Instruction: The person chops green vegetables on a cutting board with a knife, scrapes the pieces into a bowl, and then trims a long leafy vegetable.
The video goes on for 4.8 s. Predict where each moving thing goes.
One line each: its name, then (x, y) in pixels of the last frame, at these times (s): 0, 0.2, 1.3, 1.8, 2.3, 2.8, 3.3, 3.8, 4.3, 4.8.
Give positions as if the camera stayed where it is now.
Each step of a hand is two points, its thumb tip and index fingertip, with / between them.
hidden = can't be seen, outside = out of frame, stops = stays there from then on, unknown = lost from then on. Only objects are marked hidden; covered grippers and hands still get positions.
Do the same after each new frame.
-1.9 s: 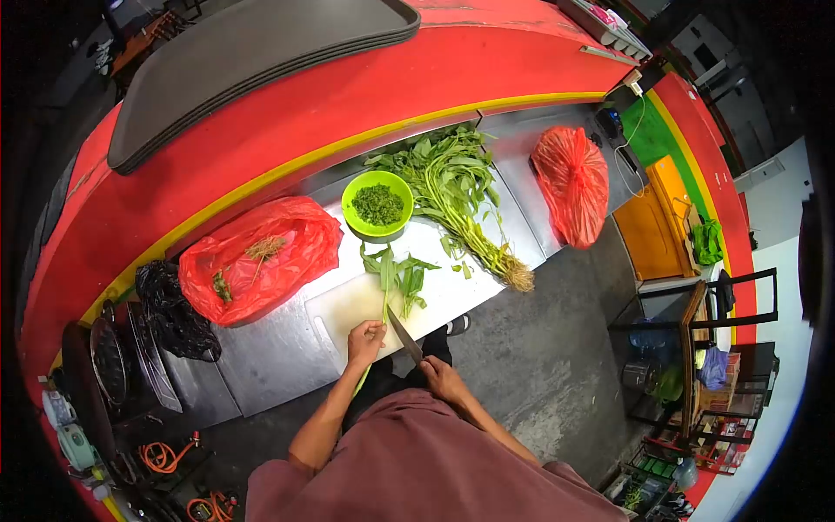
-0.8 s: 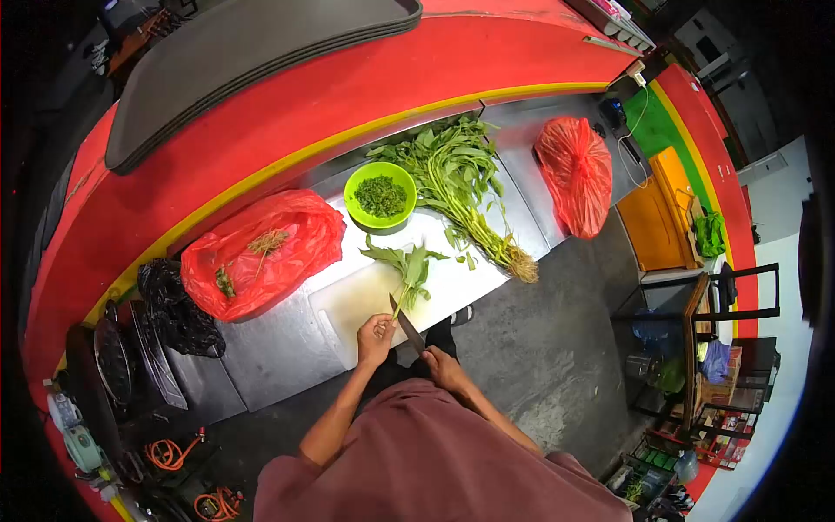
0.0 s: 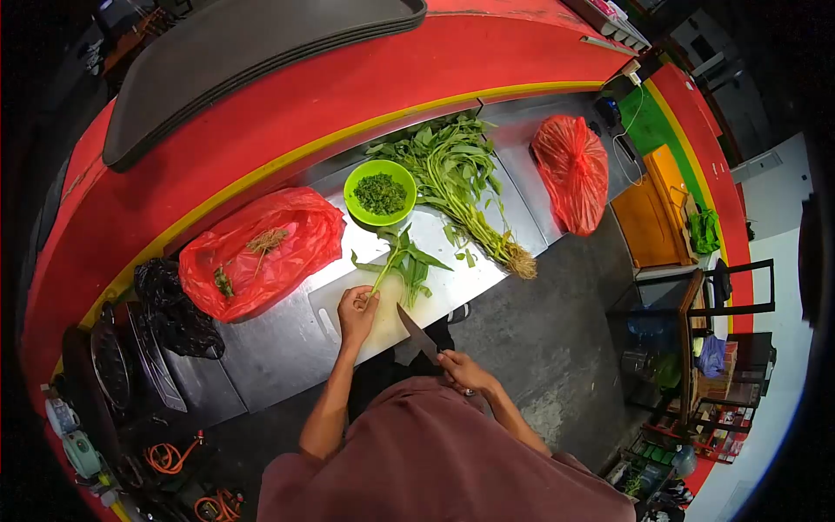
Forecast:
long leafy green stalk: (389, 265) (392, 265) (392, 270) (402, 279) (402, 278) (403, 276) stops
left hand: (376, 291)/(370, 285) (379, 291)/(375, 286) (374, 301)/(374, 297) (385, 307)/(381, 305) stops

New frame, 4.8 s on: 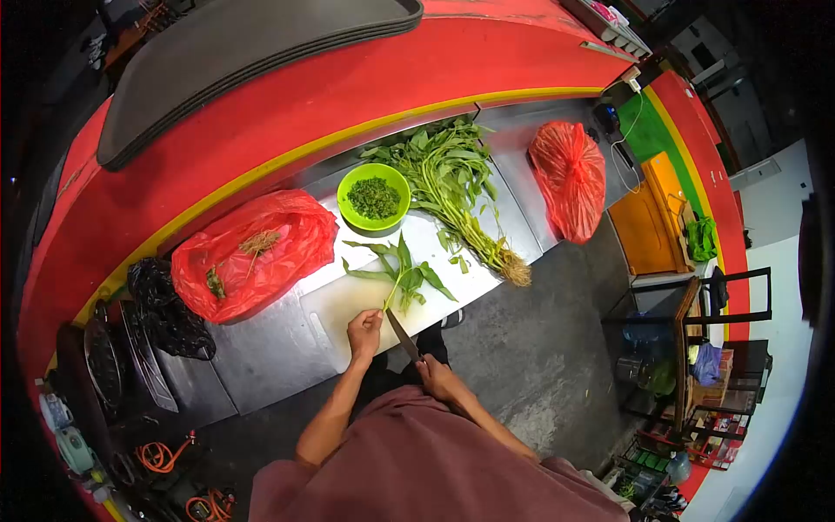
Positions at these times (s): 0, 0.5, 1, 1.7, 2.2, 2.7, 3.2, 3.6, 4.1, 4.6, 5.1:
kitchen knife: (404, 339) (406, 337) (406, 336) (404, 334) (401, 333) (400, 331) (409, 330) (450, 327) (447, 323) (424, 304) (456, 302)
long leafy green stalk: (398, 278) (387, 275) (384, 278) (386, 286) (388, 287) (392, 289) (382, 282) (383, 278) (391, 279) (389, 279) (396, 283)
left hand: (379, 309)/(378, 309) (364, 317)/(366, 313) (363, 323)/(362, 314) (370, 329)/(367, 326) (374, 334)/(371, 331) (376, 341)/(374, 336) (367, 319)/(360, 317) (381, 299)/(372, 303) (382, 301)/(378, 297) (387, 305)/(383, 298) (391, 305)/(384, 300)
right hand: (418, 359)/(423, 363) (423, 357)/(423, 365) (423, 356)/(423, 365) (422, 360)/(430, 364) (417, 356)/(425, 359) (416, 357)/(424, 357) (427, 359)/(431, 359) (452, 354)/(454, 361) (459, 344)/(465, 350) (423, 310)/(428, 305) (460, 321)/(454, 319)

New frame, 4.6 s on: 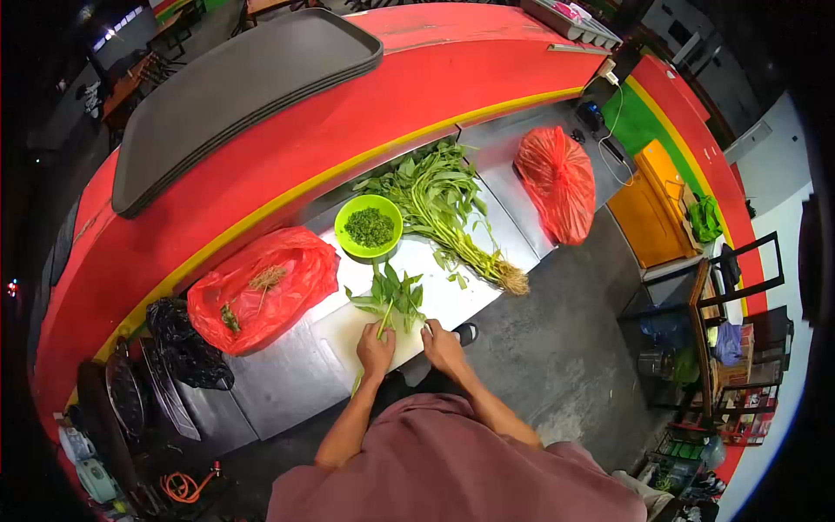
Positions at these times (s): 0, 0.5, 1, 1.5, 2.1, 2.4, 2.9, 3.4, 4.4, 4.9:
kitchen knife: (424, 321) (456, 316) (444, 333) (442, 304) (439, 337) (424, 327) (419, 331) (419, 332) (433, 323) (409, 331)
long leafy green stalk: (390, 301) (398, 304) (402, 309) (401, 312) (402, 311) (401, 310) (402, 310) (402, 310) (410, 307) (394, 312)
left hand: (390, 325)/(386, 320) (394, 326)/(388, 322) (397, 325)/(394, 321) (396, 327)/(394, 322) (397, 326)/(393, 323) (397, 328)/(395, 323) (407, 324)/(400, 321) (409, 322)/(400, 320) (412, 324)/(409, 320) (395, 327)/(390, 326)
right hand: (423, 327)/(429, 322) (460, 333)/(456, 333) (443, 360)/(445, 351) (437, 333)/(444, 320) (448, 364)/(448, 359) (431, 353)/(432, 345) (421, 353)/(423, 342) (423, 353)/(424, 342) (438, 343)/(436, 336) (415, 347)/(416, 336)

